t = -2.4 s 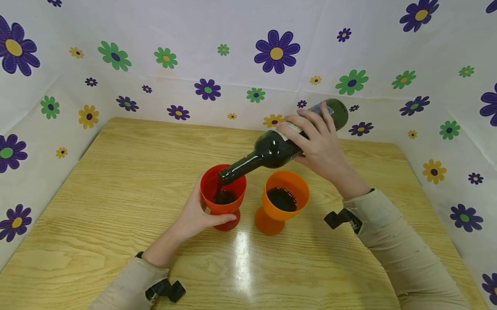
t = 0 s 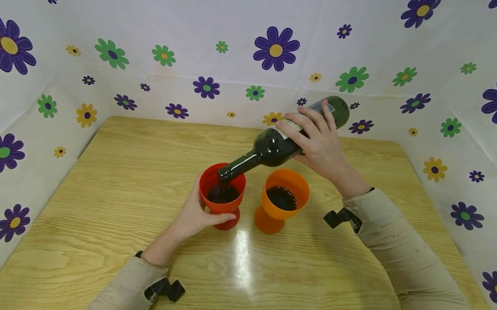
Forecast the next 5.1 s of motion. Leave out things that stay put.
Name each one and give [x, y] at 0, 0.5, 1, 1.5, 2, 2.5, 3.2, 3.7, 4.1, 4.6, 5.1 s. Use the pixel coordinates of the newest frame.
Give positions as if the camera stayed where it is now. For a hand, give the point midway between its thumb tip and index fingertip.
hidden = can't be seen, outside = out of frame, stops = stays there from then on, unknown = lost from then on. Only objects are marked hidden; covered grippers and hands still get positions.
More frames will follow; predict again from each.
green glass wine bottle: [289, 139] [289, 139] [289, 140] [288, 140] [289, 142] [289, 142] [287, 144] [285, 148] [283, 149] [279, 151] [277, 153]
right hand: [283, 142] [283, 141] [282, 141] [282, 142] [282, 143] [282, 142] [281, 145] [281, 148] [280, 149] [278, 150] [277, 152]

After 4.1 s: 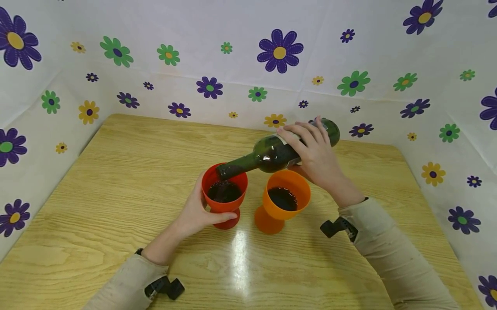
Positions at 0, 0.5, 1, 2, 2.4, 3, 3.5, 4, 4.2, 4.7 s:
green glass wine bottle: [285, 150] [281, 152] [279, 154] [300, 149] [319, 152] [349, 159] [377, 170] [392, 175] [395, 177] [401, 178]
right hand: [282, 150] [280, 151] [279, 153] [299, 153] [313, 156] [336, 163] [362, 171] [378, 176] [381, 177] [388, 178]

